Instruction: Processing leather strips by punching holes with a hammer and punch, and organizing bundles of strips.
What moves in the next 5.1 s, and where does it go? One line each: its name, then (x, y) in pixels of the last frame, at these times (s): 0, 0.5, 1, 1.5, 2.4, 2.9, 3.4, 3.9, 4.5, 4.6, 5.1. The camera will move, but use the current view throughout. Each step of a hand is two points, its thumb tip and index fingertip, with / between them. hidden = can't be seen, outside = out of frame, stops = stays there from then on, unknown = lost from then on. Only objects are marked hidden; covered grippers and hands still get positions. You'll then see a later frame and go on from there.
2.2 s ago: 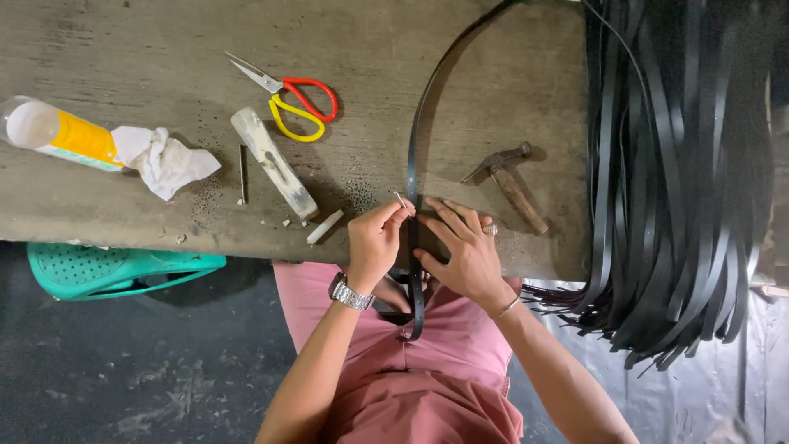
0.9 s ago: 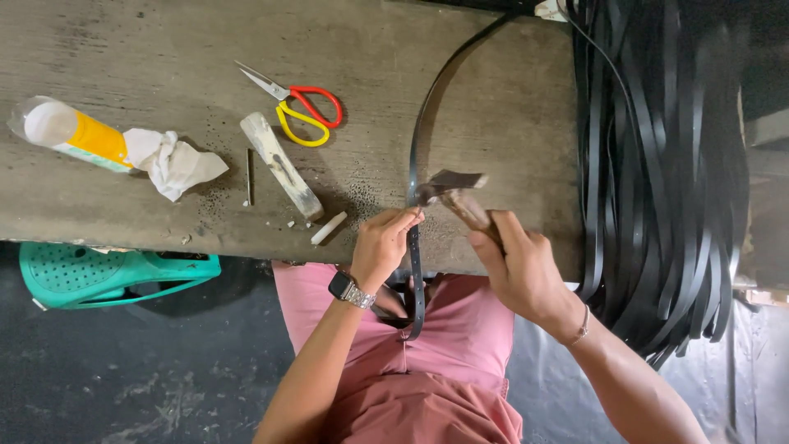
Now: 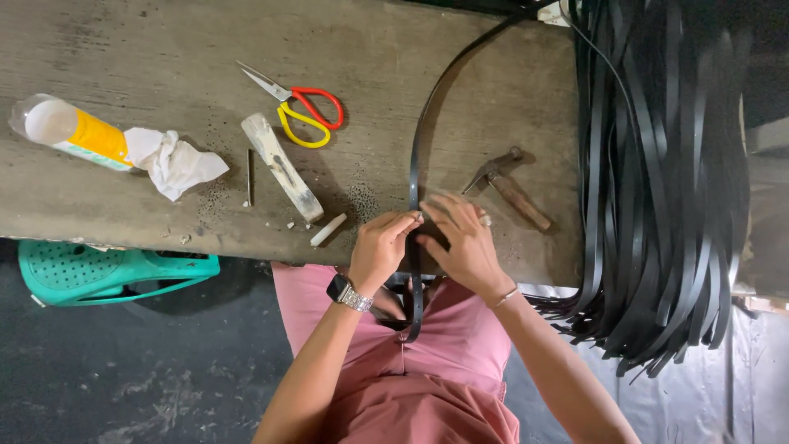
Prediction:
wooden-handled hammer: (509, 190) (509, 190) (509, 190) (509, 190) (509, 190) (514, 189) (457, 209) (490, 190) (513, 187) stops
thin silver hole punch: (418, 217) (402, 203) (402, 206) (409, 207) (411, 207) (421, 212) (423, 217) (420, 217) (416, 212) (390, 195) (403, 204)
left hand: (414, 220)/(422, 219) (407, 205)/(413, 208) (407, 210)/(414, 215) (412, 211)/(419, 215) (413, 213)/(421, 215) (420, 218)/(425, 218) (419, 221)/(424, 221) (418, 220)/(422, 221) (413, 217)/(420, 221) (391, 199)/(400, 199) (408, 208)/(415, 209)
right hand: (417, 235)/(419, 204) (406, 249)/(420, 210) (408, 253)/(420, 217) (409, 254)/(420, 214) (410, 254)/(422, 216) (510, 202)/(525, 193) (459, 234)/(476, 224) (491, 214)/(501, 209) (413, 239)/(423, 211) (412, 239)/(419, 211) (412, 248)/(420, 218)

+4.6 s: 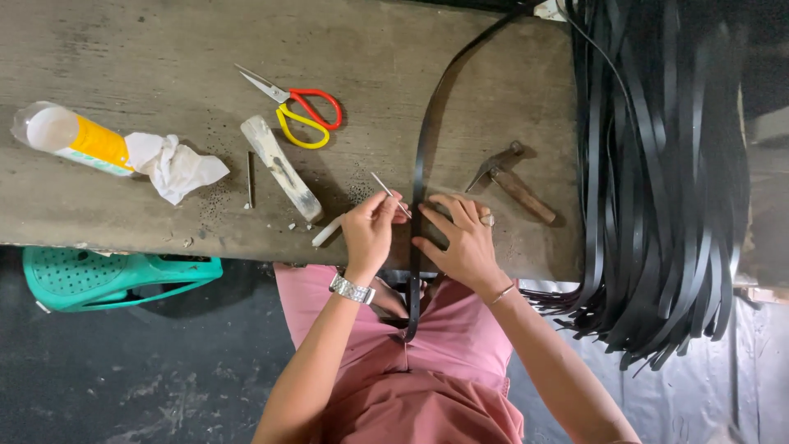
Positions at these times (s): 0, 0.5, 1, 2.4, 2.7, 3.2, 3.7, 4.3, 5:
wooden-handled hammer: (513, 185) (513, 185) (513, 185) (454, 217) (507, 185) stops
thin silver hole punch: (391, 195) (404, 204) (408, 204) (420, 216) (420, 217) (418, 214) (400, 199) (379, 194) (378, 231)
black leather strip: (427, 113) (421, 112) (422, 113) (421, 115) (419, 118) (418, 117) (413, 116) (409, 117) (405, 127)
left hand: (392, 199)/(401, 199) (408, 208)/(415, 209) (411, 209)/(417, 211) (415, 218)/(421, 216) (419, 218)/(422, 216) (416, 217)/(420, 218) (403, 202)/(409, 203) (381, 196)/(385, 193) (381, 234)/(392, 229)
right hand: (413, 238)/(420, 210) (413, 248)/(420, 217) (414, 248)/(421, 218) (455, 243)/(475, 243) (506, 203)/(519, 190) (412, 236)/(420, 212) (408, 242)/(417, 210) (420, 234)/(431, 208) (410, 252)/(411, 243)

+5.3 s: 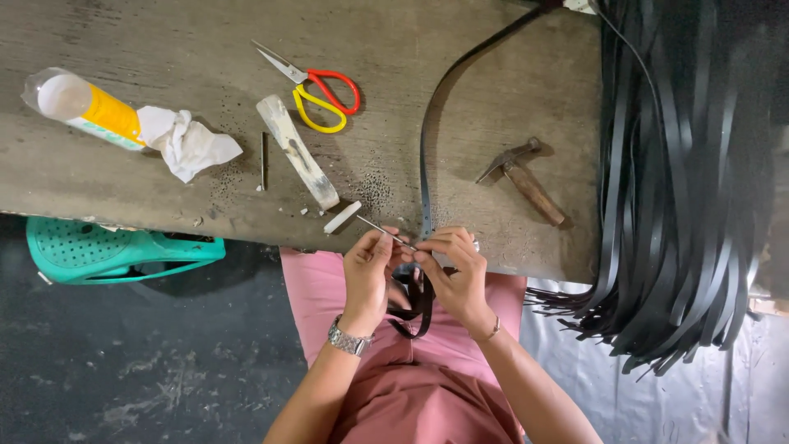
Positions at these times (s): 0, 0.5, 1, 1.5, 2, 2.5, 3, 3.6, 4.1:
thin silver hole punch: (386, 232) (374, 236) (387, 212) stops
black leather strip: (425, 121) (422, 124) (425, 120) (446, 118) (459, 117) (459, 116) (452, 116) (553, 159) (491, 176)
left hand: (389, 236)/(398, 233) (381, 242)/(380, 238) (387, 220)/(376, 212) (461, 239)/(474, 228) (465, 246)/(470, 240) (462, 245)/(471, 239) (494, 269)/(501, 256) (376, 121)/(376, 122) (362, 48)/(367, 48)
right hand: (415, 250)/(418, 245) (438, 239)/(436, 236) (448, 262)/(444, 270) (473, 263)/(460, 270) (485, 261)/(467, 271) (476, 271)/(462, 270) (484, 275)/(474, 277) (784, 242)/(776, 230) (708, 157)/(707, 163)

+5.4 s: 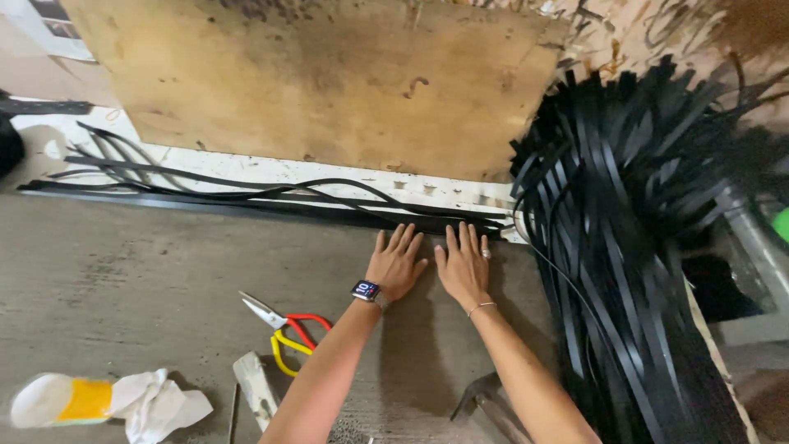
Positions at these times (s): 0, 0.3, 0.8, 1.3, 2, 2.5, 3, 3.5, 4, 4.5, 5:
black leather strip: hidden hidden hidden hidden hidden outside outside (430, 327) (403, 336) (386, 348) (395, 336)
left hand: (427, 262)/(422, 235) (422, 255)/(406, 225) (419, 254)/(403, 218) (419, 257)/(424, 235) outside outside outside outside outside outside outside
right hand: (438, 248)/(449, 228) (426, 252)/(431, 226) (432, 236)/(432, 234) (481, 305)/(480, 296) outside outside outside (422, 345)/(405, 348) outside outside outside

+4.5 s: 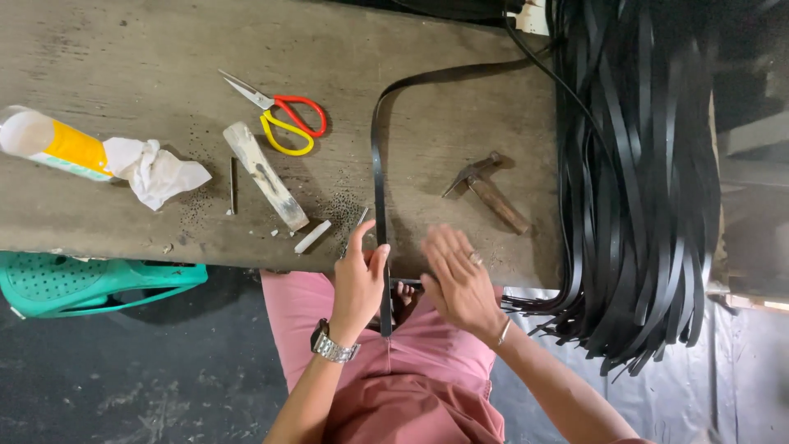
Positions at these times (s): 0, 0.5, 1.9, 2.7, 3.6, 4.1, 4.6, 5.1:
thin silver hole punch: (361, 218) (361, 218) (361, 218) (372, 233) (399, 223) stops
black leather strip: (376, 113) (386, 106) (403, 96) (405, 80) (409, 86) stops
left hand: (381, 249)/(374, 227) (414, 257)/(404, 239) (408, 262)/(398, 249) (380, 233)/(370, 233) (397, 219)/(397, 217) (399, 221)/(402, 218) stops
right hand: (420, 277)/(421, 241) (430, 248)/(420, 234) (411, 268)/(415, 226) (402, 268)/(410, 214) stops

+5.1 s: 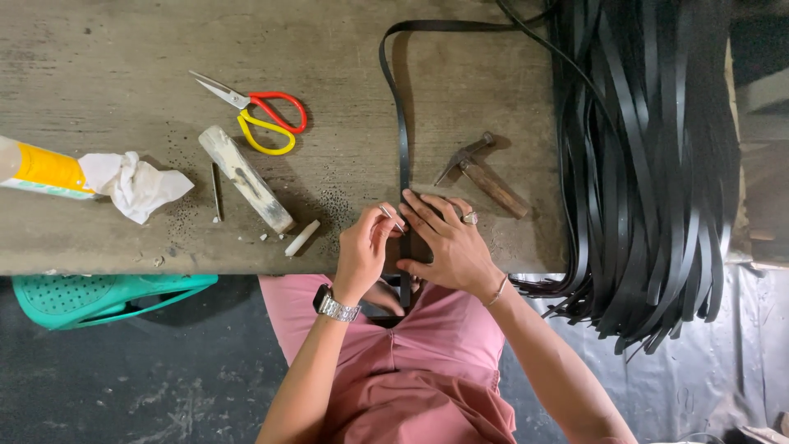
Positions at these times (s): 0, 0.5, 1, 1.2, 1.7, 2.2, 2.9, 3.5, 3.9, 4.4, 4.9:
wooden-handled hammer: (485, 179) (485, 179) (485, 179) (485, 179) (485, 179) (480, 178) (466, 238) (502, 191) stops
thin silver hole punch: (392, 218) (401, 224) (406, 224) (410, 225) (405, 226) (407, 229) (412, 229) (409, 230) (406, 229) (382, 209) (395, 219)
left hand: (392, 217)/(394, 214) (403, 231)/(405, 230) (405, 230)/(411, 229) (407, 233)/(413, 231) (406, 229)/(410, 229) (409, 229)/(414, 228) (405, 230)/(415, 233) (407, 229)/(415, 230) (409, 229)/(412, 229) (386, 209)/(393, 213) (403, 223)/(406, 226)
right hand: (395, 265)/(400, 206) (395, 266)/(399, 208) (397, 267)/(402, 209) (397, 267)/(402, 209) (395, 266)/(402, 211) (485, 198)/(500, 181) (478, 265)/(485, 266) (502, 208)/(516, 198) (407, 246)/(413, 227) (403, 250)/(410, 215) (405, 251)/(413, 217)

